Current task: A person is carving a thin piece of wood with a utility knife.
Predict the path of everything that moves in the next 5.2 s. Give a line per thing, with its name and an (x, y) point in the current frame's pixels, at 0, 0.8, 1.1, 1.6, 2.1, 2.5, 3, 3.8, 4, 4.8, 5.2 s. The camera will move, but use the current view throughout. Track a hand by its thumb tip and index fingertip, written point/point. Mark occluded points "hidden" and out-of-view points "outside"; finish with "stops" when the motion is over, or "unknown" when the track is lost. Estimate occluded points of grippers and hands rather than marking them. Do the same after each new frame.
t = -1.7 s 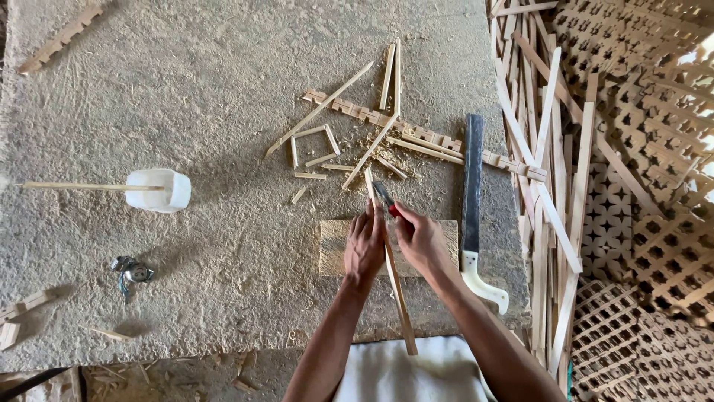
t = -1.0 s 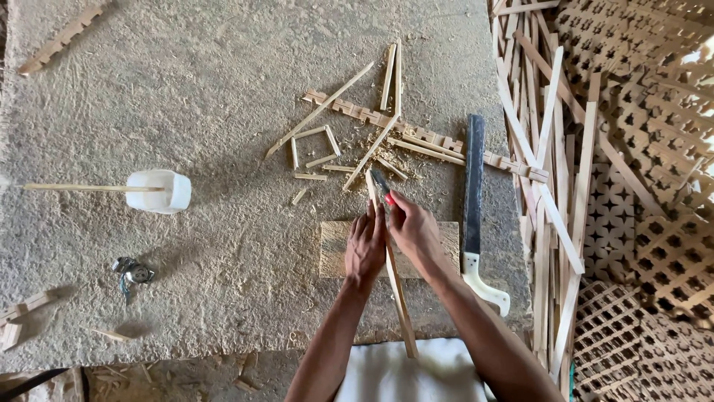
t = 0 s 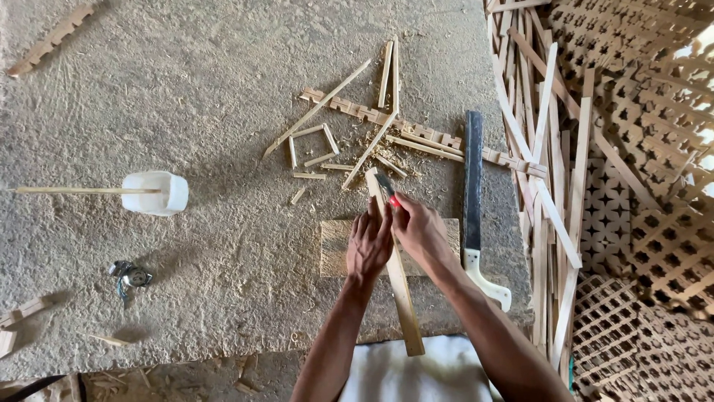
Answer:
red utility knife: (394, 201) (396, 200) (394, 194) (393, 200) (391, 199) (392, 197) (407, 221) (428, 238) (419, 225) (406, 216) (402, 209)
right hand: (399, 214)/(395, 200) (402, 214)/(397, 196) (399, 207)/(394, 191) (395, 211)/(392, 200) (398, 211)/(393, 196) (396, 208)/(393, 194) (415, 232)/(407, 220) (425, 256)/(426, 229) (417, 243)/(419, 214) (410, 229)/(405, 206) (407, 226)/(403, 202)

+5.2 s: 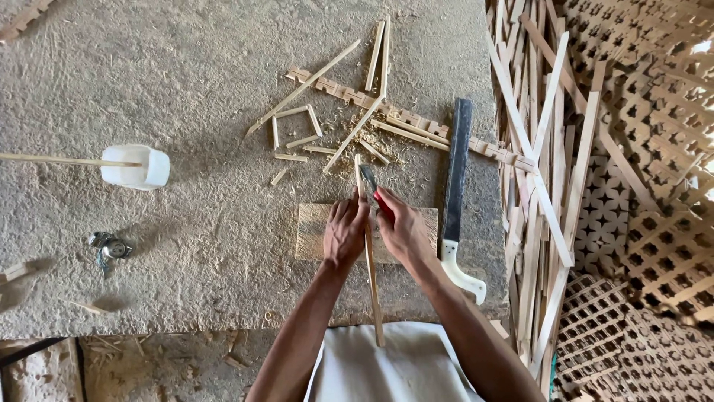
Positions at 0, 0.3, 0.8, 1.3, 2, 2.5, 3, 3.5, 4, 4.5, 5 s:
red utility knife: (377, 197) (377, 193) (375, 191) (374, 188) (399, 225) (402, 225) (400, 226) (384, 211) stops
right hand: (381, 214)/(379, 190) (378, 210)/(374, 184) (373, 208)/(373, 180) (375, 204)/(372, 179) (397, 240)/(394, 217) (402, 245)/(398, 216) (401, 246)/(396, 217) (386, 227)/(383, 204) (383, 226)/(382, 205) (381, 217)/(381, 197) (384, 223)/(383, 202)

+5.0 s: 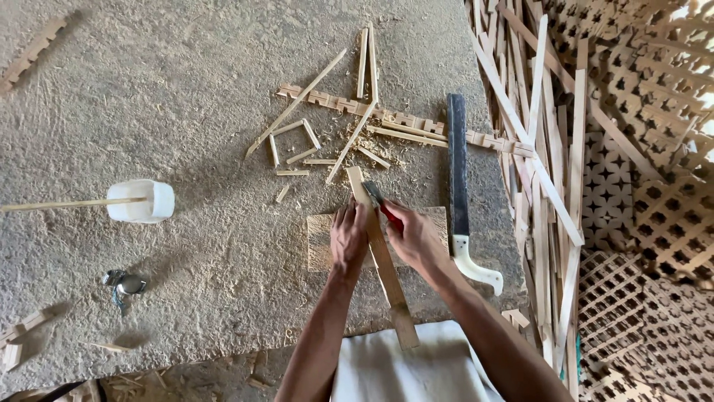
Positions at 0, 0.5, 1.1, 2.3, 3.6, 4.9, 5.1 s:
red utility knife: (386, 210) (380, 206) (377, 195) (375, 197) (379, 206) (376, 198) (372, 192)
right hand: (392, 226)/(387, 205) (386, 225)/(380, 202) (380, 210)/(374, 188) (382, 214)/(376, 194) (384, 220)/(378, 200) (382, 213)/(375, 194) (375, 205)/(368, 187)

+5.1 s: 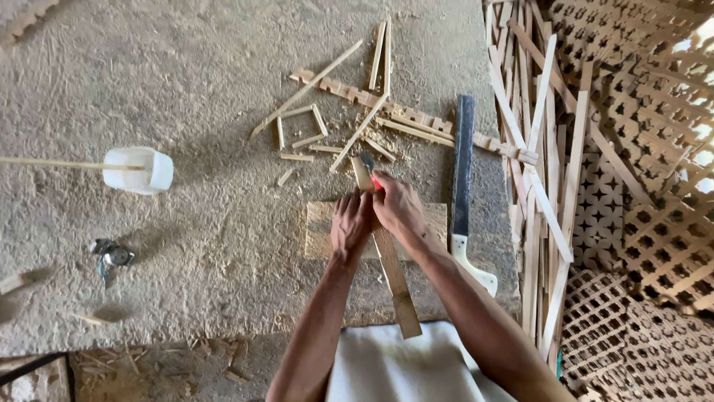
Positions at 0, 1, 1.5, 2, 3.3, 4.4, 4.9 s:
red utility knife: (375, 182) (385, 192) (384, 195) (378, 177) (385, 193) (380, 191) (380, 183)
left hand: (369, 202)/(371, 201) (374, 199)/(366, 200) (369, 202)/(367, 198) (369, 198)/(368, 196) (357, 204)/(362, 192) (354, 208)/(364, 190) (378, 198)/(366, 197)
right hand: (377, 194)/(371, 176) (393, 208)/(385, 185) (386, 203)/(382, 186) (382, 188)/(374, 169) (393, 209)/(386, 189) (387, 202)/(381, 186) (384, 197)/(377, 178)

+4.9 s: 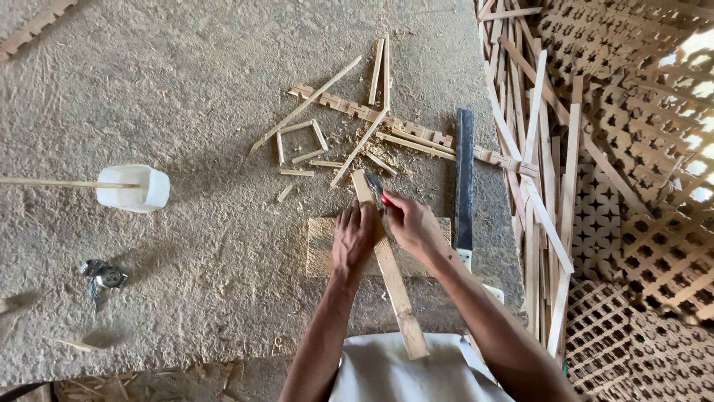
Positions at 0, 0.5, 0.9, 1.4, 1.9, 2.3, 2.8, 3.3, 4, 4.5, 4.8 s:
red utility knife: (384, 200) (389, 209) (386, 205) (382, 195) (390, 210) (388, 206) (382, 201) (374, 187) (393, 212) (387, 201) (386, 200)
right hand: (388, 214)/(380, 194) (397, 225)/(389, 207) (393, 220)/(386, 202) (388, 209)/(377, 190) (398, 225)/(388, 205) (397, 222)/(386, 202) (394, 216)/(382, 194) (381, 201)/(371, 182) (401, 229)/(389, 208) (397, 217)/(387, 197) (397, 216)/(387, 197)

